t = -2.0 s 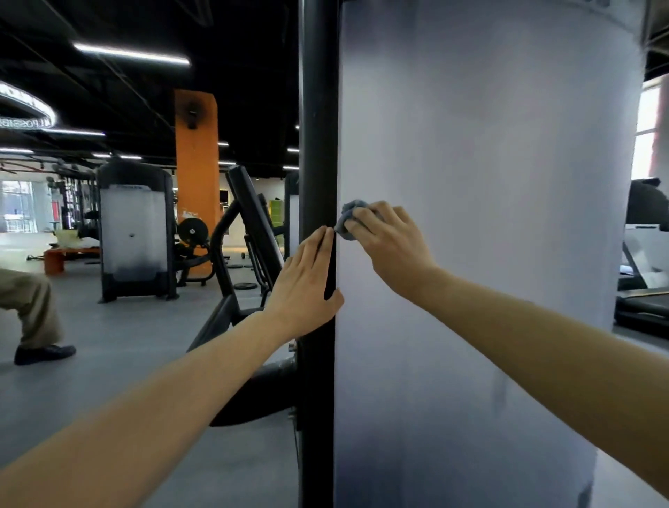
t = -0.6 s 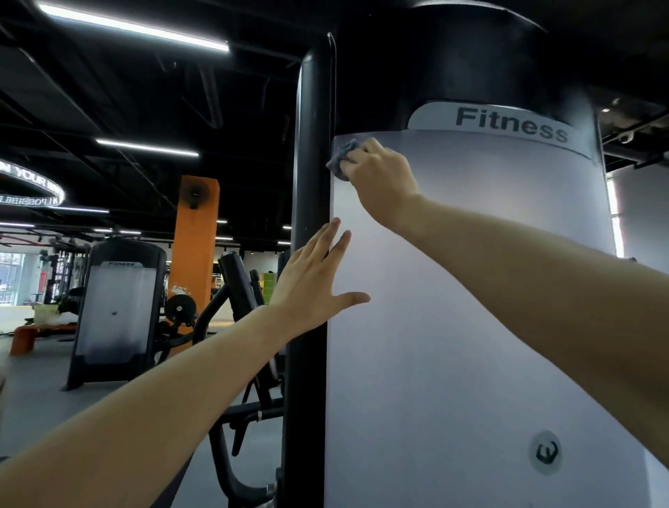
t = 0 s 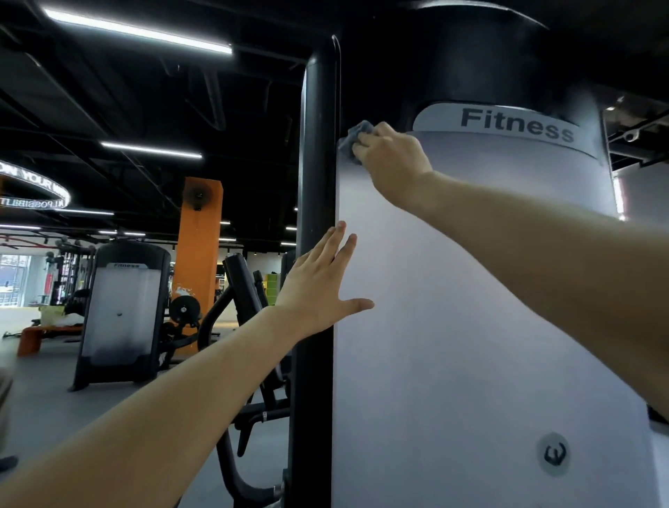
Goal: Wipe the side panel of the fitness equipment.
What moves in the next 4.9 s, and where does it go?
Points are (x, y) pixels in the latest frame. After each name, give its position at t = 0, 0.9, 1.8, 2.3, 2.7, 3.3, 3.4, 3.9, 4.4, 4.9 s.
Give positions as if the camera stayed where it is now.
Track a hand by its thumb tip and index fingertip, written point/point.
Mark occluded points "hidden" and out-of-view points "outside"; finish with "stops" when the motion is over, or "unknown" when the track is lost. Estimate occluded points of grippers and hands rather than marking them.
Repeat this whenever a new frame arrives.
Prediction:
small gray-blue cloth: (354, 140) (368, 203) (368, 215) (369, 303) (373, 273) (376, 336) (378, 349) (375, 492) outside outside
left hand: (374, 298)/(350, 229) (372, 302)/(350, 236) (369, 338)/(344, 268) (371, 381)/(340, 305) (372, 422)/(340, 347) outside/(335, 413) outside/(336, 430) outside/(331, 462) outside/(331, 500) outside
right hand: (376, 159)/(360, 137) (398, 225)/(380, 207) (407, 232)/(380, 215) (408, 330)/(378, 308) (402, 301)/(380, 280) (404, 354)/(383, 334) (402, 376)/(383, 352) outside/(381, 482) outside outside

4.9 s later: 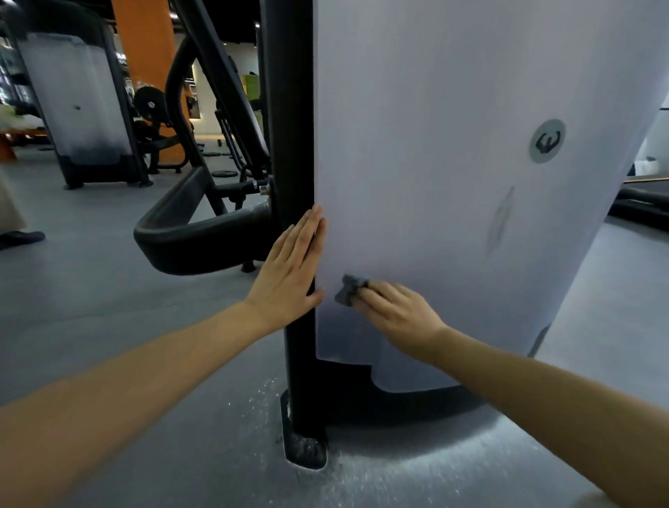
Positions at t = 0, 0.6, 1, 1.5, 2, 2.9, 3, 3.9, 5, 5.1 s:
small gray-blue cloth: (350, 290) (349, 313) (347, 298) (363, 307) (368, 318) (384, 210) (379, 233) (390, 164) outside outside
left hand: (321, 287)/(318, 218) (323, 289)/(337, 238) (318, 287)/(337, 242) (320, 283)/(343, 239) (329, 284)/(351, 237) (349, 253)/(358, 191) (350, 243)/(354, 180) (376, 199)/(359, 112) outside outside
right hand: (377, 301)/(358, 289) (377, 341)/(358, 323) (381, 324)/(357, 299) (388, 328)/(367, 310) (392, 332)/(372, 318) (411, 240)/(389, 221) (406, 257)/(384, 241) (423, 179)/(401, 175) outside outside

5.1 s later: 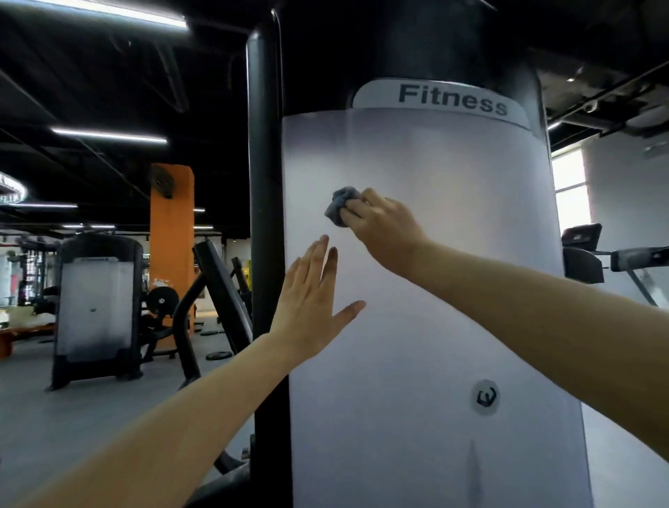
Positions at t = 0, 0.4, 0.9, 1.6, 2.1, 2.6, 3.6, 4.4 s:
small gray-blue cloth: (341, 205) (339, 135) (341, 125) (353, 121) (351, 135) (356, 208) (366, 266) (376, 386)
left hand: (363, 296)/(330, 245) (357, 250)/(330, 201) (372, 274)/(350, 217) (370, 277)/(349, 220) (368, 283)/(349, 224) (361, 307)/(347, 242) (355, 366)/(334, 297) (363, 474)/(334, 398)
right hand: (370, 216)/(358, 218) (358, 152)/(344, 142) (364, 144)/(354, 135) (371, 146)/(356, 116) (370, 155)/(351, 131) (377, 229)/(360, 208) (387, 282)/(369, 280) (404, 405)/(379, 393)

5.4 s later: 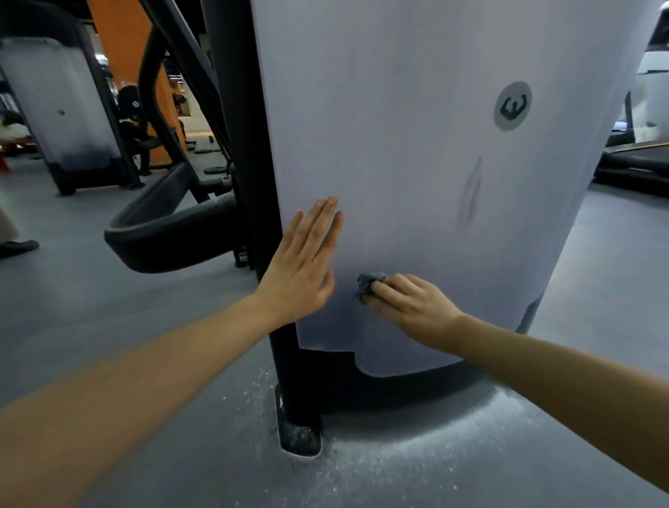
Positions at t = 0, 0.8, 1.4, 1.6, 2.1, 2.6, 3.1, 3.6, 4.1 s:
small gray-blue cloth: (369, 285) (366, 302) (361, 353) (363, 315) (370, 347) (376, 365) (379, 331) (395, 238) (394, 217)
left hand: (327, 269)/(334, 212) (334, 283)/(348, 234) (336, 287)/(350, 239) (344, 294)/(353, 246) (345, 297)/(355, 247) (344, 298)/(356, 247) (360, 271)/(376, 219) (361, 239)/(359, 171) (366, 229)/(366, 151)
right hand: (387, 296)/(370, 289) (377, 307)/(361, 300) (375, 359)/(357, 349) (380, 329)/(361, 317) (392, 352)/(370, 343) (401, 376)/(377, 367) (405, 346)/(382, 333) (421, 263)/(401, 239) (419, 251)/(398, 223)

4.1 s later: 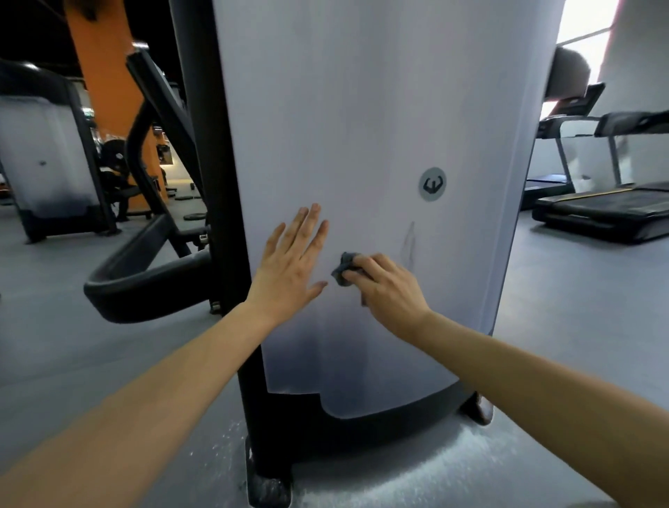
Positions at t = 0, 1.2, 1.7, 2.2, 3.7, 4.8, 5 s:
small gray-blue cloth: (347, 268) (348, 238) (352, 224) (350, 91) outside outside outside
left hand: (323, 279)/(319, 218) (336, 274)/(320, 197) (330, 253)/(324, 177) (335, 174)/(320, 106) outside (358, 49)/outside (352, 73)/outside
right hand: (369, 296)/(350, 273) (380, 272)/(353, 237) (382, 266)/(357, 227) (369, 147)/(356, 88) outside outside outside

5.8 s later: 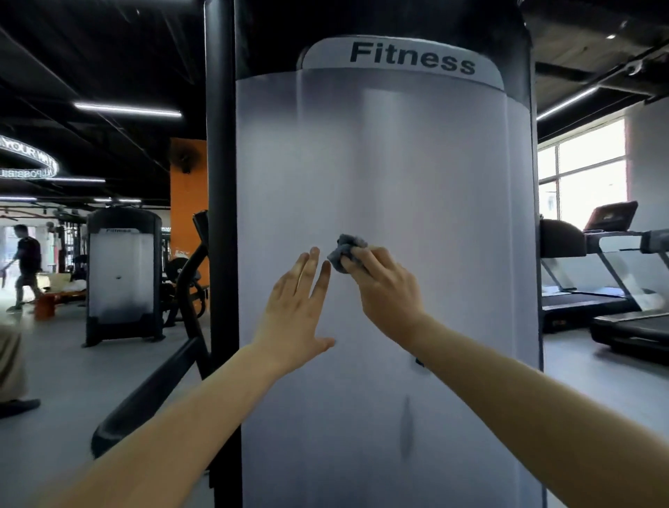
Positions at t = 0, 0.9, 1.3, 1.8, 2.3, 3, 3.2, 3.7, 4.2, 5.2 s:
small gray-blue cloth: (345, 252) (358, 389) (356, 354) (353, 407) outside outside outside outside outside (380, 498)
left hand: (340, 334)/(323, 258) (341, 449)/(324, 374) (331, 481)/(322, 398) (331, 504)/(321, 423) outside/(329, 466) outside/(334, 493) outside/(339, 501) outside outside/(360, 505) (347, 502)/(352, 444)
right hand: (369, 274)/(345, 254) (382, 401)/(361, 390) (379, 370)/(360, 356) (380, 417)/(359, 407) outside outside outside outside outside outside/(383, 500)

